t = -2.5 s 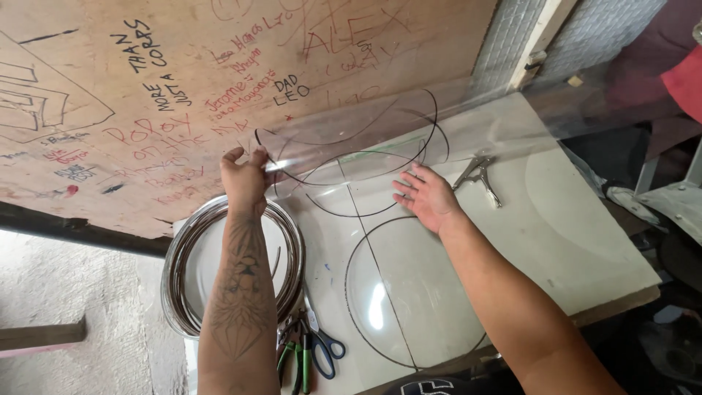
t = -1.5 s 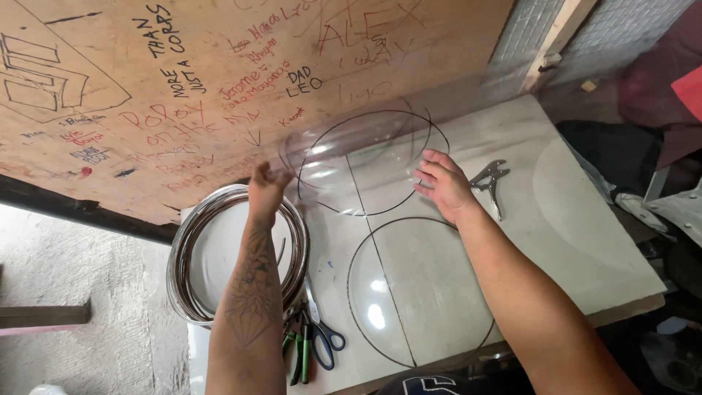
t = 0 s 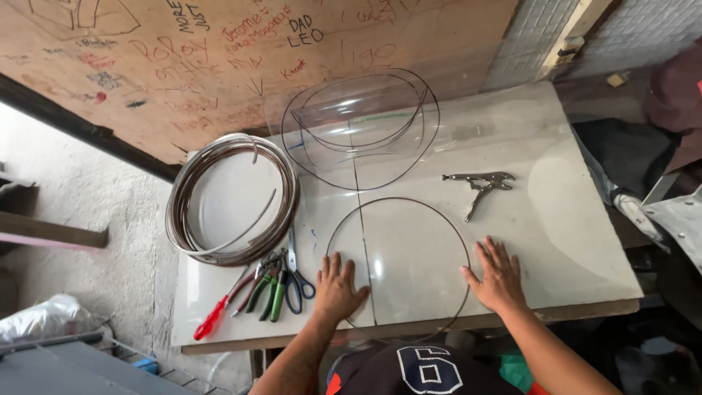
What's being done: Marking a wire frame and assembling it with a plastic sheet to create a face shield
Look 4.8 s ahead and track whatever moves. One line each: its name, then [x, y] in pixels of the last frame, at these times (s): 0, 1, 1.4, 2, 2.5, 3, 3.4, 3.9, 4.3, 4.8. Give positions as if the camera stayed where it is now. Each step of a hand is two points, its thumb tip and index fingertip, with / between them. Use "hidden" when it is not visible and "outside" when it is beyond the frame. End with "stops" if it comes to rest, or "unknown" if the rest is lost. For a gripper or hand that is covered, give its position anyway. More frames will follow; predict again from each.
clear plastic sheet with marked outlines: [400, 187] [396, 180] [401, 183] [393, 189] [394, 186] [393, 184] [387, 180] [386, 178] [388, 179] [394, 183]
left hand: [370, 292]/[352, 262] [289, 126]/[290, 134] [295, 132]/[262, 135] [360, 306]/[333, 285] [359, 304]/[329, 279] [356, 303]/[327, 278] [352, 302]/[326, 278] stops
right hand: [463, 269]/[476, 245] [454, 277]/[476, 237] [453, 278]/[476, 240] [453, 280]/[474, 241] [451, 274]/[472, 238] [449, 278]/[467, 240] [388, 204]/[388, 176] [380, 187]/[382, 169] [387, 195]/[389, 173] [453, 296]/[465, 254]

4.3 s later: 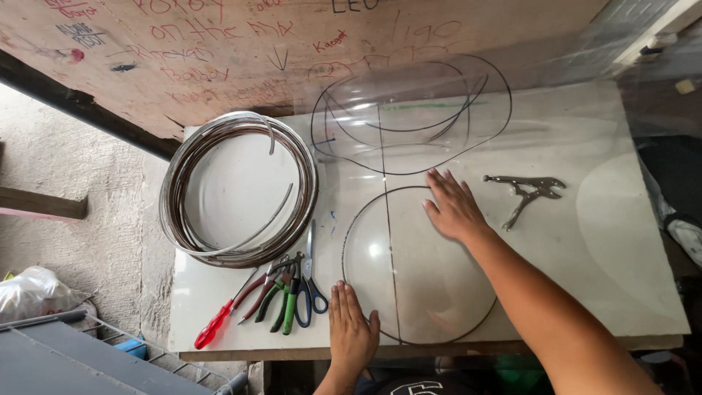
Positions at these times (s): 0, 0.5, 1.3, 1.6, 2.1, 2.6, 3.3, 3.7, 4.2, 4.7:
thin wire ring: [421, 266] [421, 266] [423, 266] [420, 256] [418, 250] stops
left hand: [374, 313]/[347, 286] [374, 312]/[348, 287] [365, 315]/[348, 288] [368, 306]/[346, 277] [364, 302]/[344, 271] [361, 307]/[339, 274] [366, 329]/[351, 296] [365, 325]/[350, 291] [368, 331]/[357, 292] [370, 331]/[359, 294]
right hand: [425, 200]/[428, 172] [486, 315]/[502, 269] [479, 322]/[501, 271] [478, 314]/[499, 263] [472, 307]/[496, 258] stops

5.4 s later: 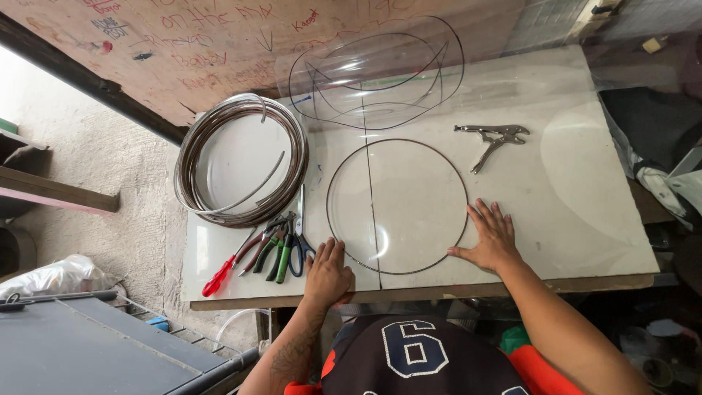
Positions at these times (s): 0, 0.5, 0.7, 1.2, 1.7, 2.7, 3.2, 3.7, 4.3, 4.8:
green marker pen: [284, 260] [284, 260] [284, 260] [284, 260] [284, 260] [284, 260] [291, 241] [286, 238] [344, 266] [338, 267]
left hand: [347, 271]/[341, 243] [345, 249]/[334, 226] [366, 180]/[360, 155] [383, 151]/[376, 118] [383, 150]/[375, 117] [331, 256]/[334, 245] [291, 247]/[280, 230] [290, 247]/[281, 242] [344, 276]/[337, 268] [344, 275]/[332, 262]
right hand: [445, 252]/[469, 208] [446, 252]/[469, 207] [447, 251]/[470, 206] [451, 253]/[471, 206] [451, 253]/[471, 205] [448, 247]/[471, 203] [444, 247]/[469, 203] [443, 247]/[468, 207] [445, 242]/[469, 205] [467, 243]/[487, 217]

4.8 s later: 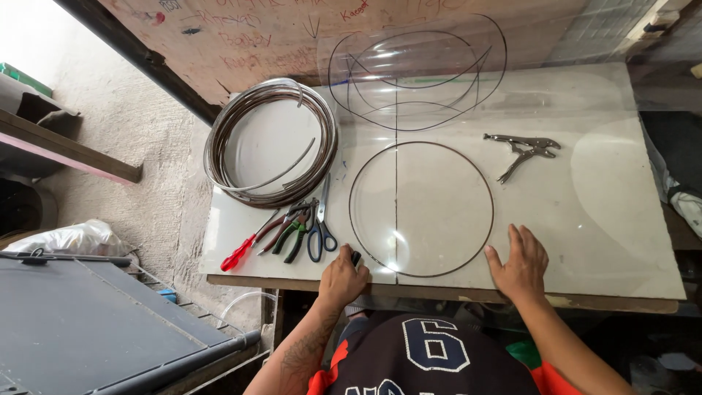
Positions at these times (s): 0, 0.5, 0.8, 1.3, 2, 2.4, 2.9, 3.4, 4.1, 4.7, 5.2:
green marker pen: [354, 259] [354, 260] [387, 254] [413, 258] [416, 259] [416, 260] [420, 255] [413, 230] [305, 227] [362, 261] [364, 252]
left hand: [361, 267]/[351, 253] [359, 272]/[350, 254] [386, 263]/[385, 250] [416, 265]/[410, 256] [417, 260]/[415, 268] [423, 275]/[412, 261] [419, 258]/[416, 257] [431, 248]/[418, 239] [316, 238]/[307, 234] [369, 267]/[356, 263] [374, 259]/[357, 253]
right hand: [488, 249]/[511, 226] [406, 270]/[416, 233] [412, 247]/[425, 256] [417, 237]/[422, 241] [418, 239]/[422, 243] [423, 238]/[424, 245] [425, 234]/[427, 242] [427, 230]/[433, 249] [422, 234]/[432, 234] [423, 239]/[431, 245] [447, 243]/[457, 231]

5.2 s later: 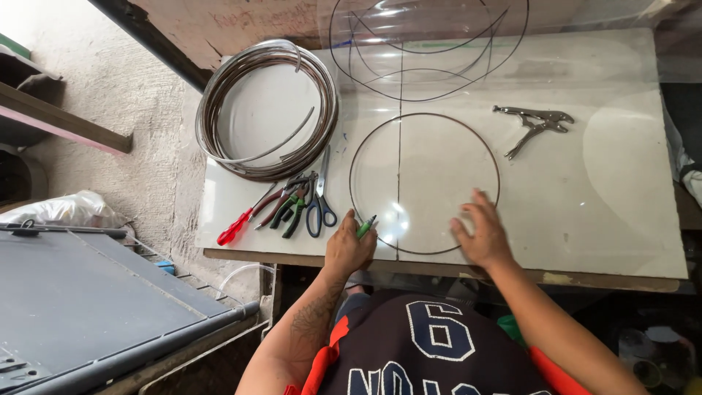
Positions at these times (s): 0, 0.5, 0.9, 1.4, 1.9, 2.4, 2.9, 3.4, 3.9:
green marker pen: [365, 227] [359, 224] [360, 216] [357, 212] [359, 212] [344, 203] [331, 146] [457, 94] [483, 107]
left hand: [375, 234]/[358, 229] [372, 234]/[355, 222] [372, 224]/[353, 206] [370, 222]/[352, 210] [369, 221]/[353, 203] [343, 213]/[342, 206] [347, 149]/[330, 122] [470, 104]/[460, 94] [487, 114]/[481, 100]
right hand: [451, 219]/[462, 208] [468, 247]/[505, 202] [462, 245]/[499, 199] [461, 238]/[493, 198] [458, 232]/[492, 198] stops

